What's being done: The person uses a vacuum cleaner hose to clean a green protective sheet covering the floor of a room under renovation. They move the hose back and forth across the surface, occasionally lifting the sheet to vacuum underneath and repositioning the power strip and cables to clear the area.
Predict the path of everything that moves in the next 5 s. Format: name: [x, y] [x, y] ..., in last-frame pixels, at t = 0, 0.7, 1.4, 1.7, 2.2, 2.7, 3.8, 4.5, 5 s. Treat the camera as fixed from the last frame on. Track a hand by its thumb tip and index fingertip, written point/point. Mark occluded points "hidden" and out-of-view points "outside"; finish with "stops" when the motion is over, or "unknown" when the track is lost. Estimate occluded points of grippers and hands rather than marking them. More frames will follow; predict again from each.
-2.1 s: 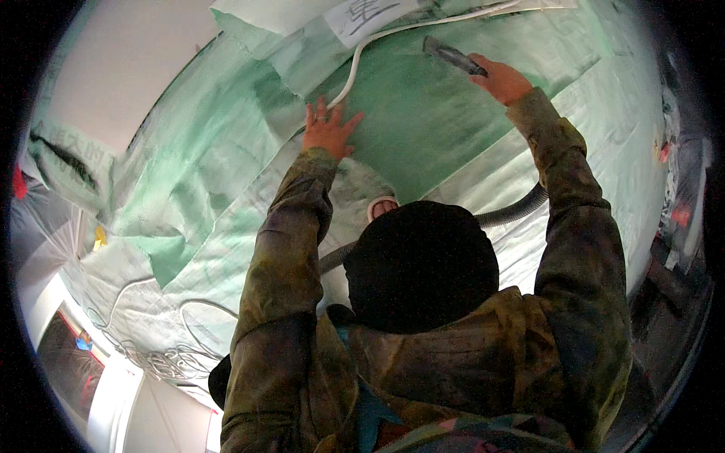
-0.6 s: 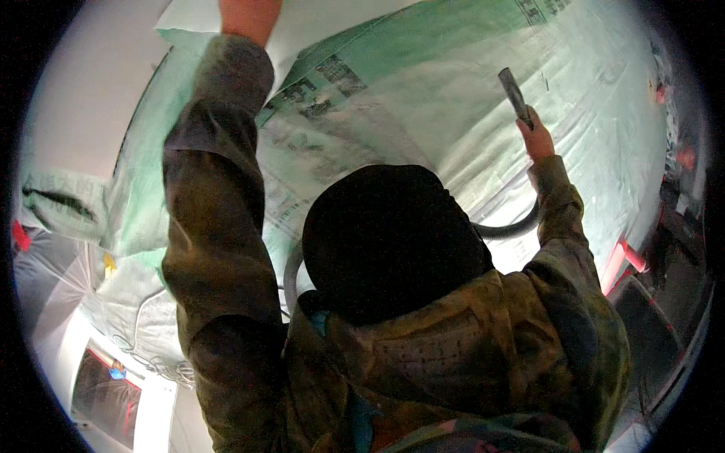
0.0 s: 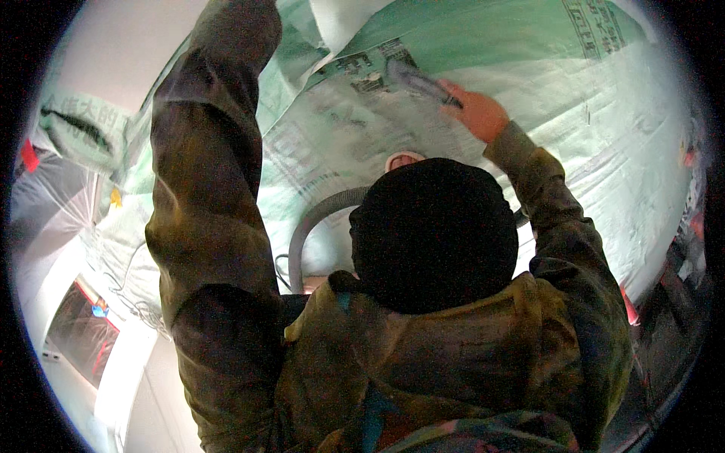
gray vacuum hose with nozzle: [425, 85] [429, 99] [418, 103] [450, 24] [499, 12] [515, 44] [582, 86] [509, 51] [391, 104]
green protective sheet with white underside: [340, 17] [343, 32] [368, 9] outside outside outside outside outside [371, 17]
right hand: [447, 107]/[445, 80] [453, 120]/[447, 94] [445, 119]/[439, 92] [457, 53]/[454, 27] [505, 30]/[508, 17] [527, 64]/[533, 50] [582, 103]/[585, 97] [525, 84]/[524, 56] [427, 129]/[415, 103]

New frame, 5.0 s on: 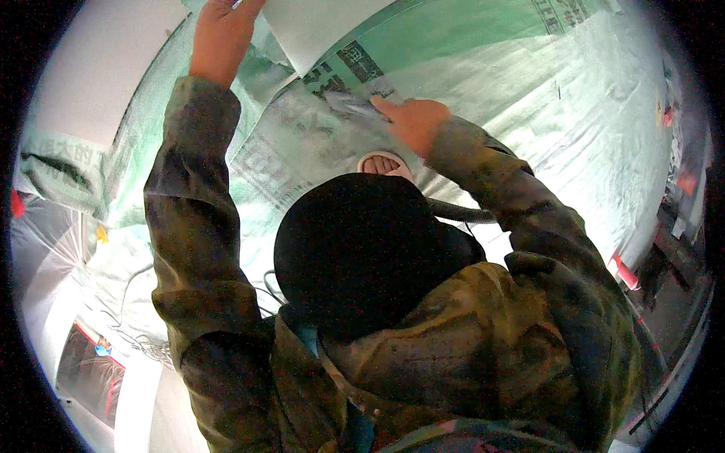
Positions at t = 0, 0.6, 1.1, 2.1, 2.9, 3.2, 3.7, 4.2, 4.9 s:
gray vacuum hose with nozzle: [356, 106] [402, 98] [485, 116] [410, 143] [233, 162] [155, 174] [96, 142] [79, 165] [103, 198]
green protective sheet with white underside: [317, 23] [316, 32] [330, 41] [121, 360] stops
green protective sheet: [142, 153] [142, 153] [142, 153] [142, 153] [142, 153] [142, 153] [156, 201] [158, 215] [164, 246]
left hand: outside [271, 1]/outside [304, 33]/[302, 27] [366, 118]/[375, 100] [217, 254]/[204, 247] [178, 224]/[172, 233] [188, 218]/[184, 210] [190, 230]/[183, 221] [202, 253]/[193, 242]
right hand: [394, 126]/[380, 102] [453, 114]/[447, 87] [498, 141]/[501, 120] [435, 159]/[428, 135] [270, 142]/[233, 132] [179, 166]/[146, 155] [108, 138]/[92, 128] [93, 161]/[79, 158] [113, 189]/[105, 180]

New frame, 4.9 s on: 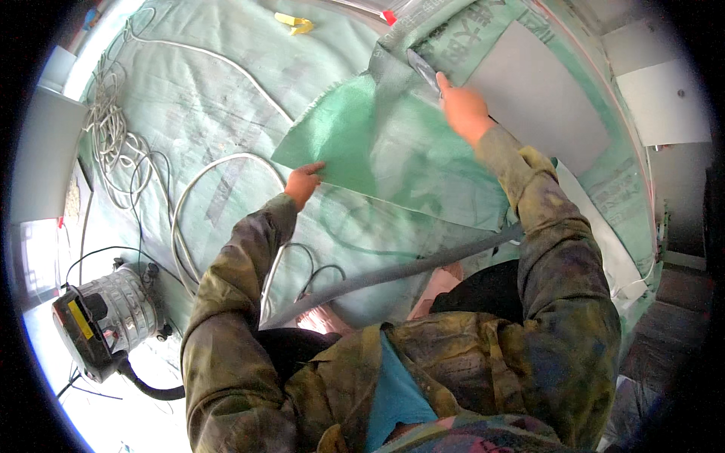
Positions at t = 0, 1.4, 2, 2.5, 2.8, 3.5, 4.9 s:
gray vacuum hose with nozzle: [425, 71] [292, 142] [337, 114] [323, 129] [320, 155] [435, 140] [386, 202]
green protective sheet: [391, 153] [384, 125] [376, 167] [392, 126] [375, 128] [380, 153] [388, 165]
left hand: [319, 178]/[325, 162] [313, 177]/[321, 162] [312, 180]/[318, 166] [308, 182]/[315, 171] [307, 180]/[314, 167] [308, 180]/[313, 166] [305, 175]/[307, 160]
right hand: [444, 94]/[443, 81] [346, 155]/[321, 131] [375, 134]/[368, 109] [355, 166]/[327, 140] [361, 179]/[333, 148] [447, 176]/[435, 142] [432, 228]/[398, 203]

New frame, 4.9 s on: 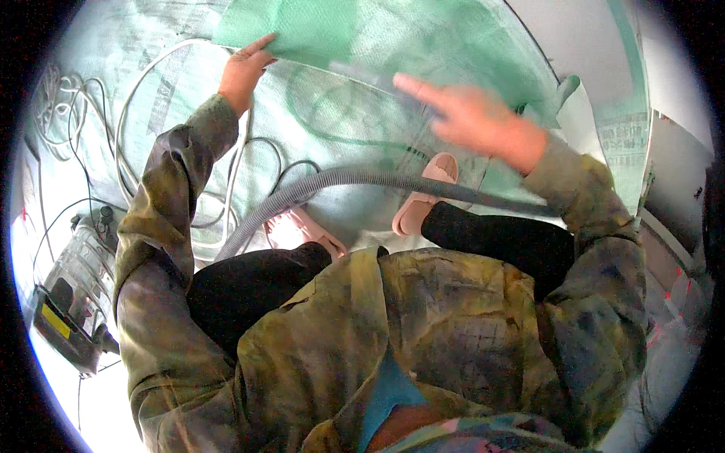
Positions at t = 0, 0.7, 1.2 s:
gray vacuum hose with nozzle: [379, 83] [473, 128] [455, 83]
left hand: [267, 53]/[270, 36] [247, 41]/[240, 33] [238, 48]/[237, 46]
right hand: [439, 122]/[397, 86] [512, 142]/[489, 130] [504, 107]/[472, 86]

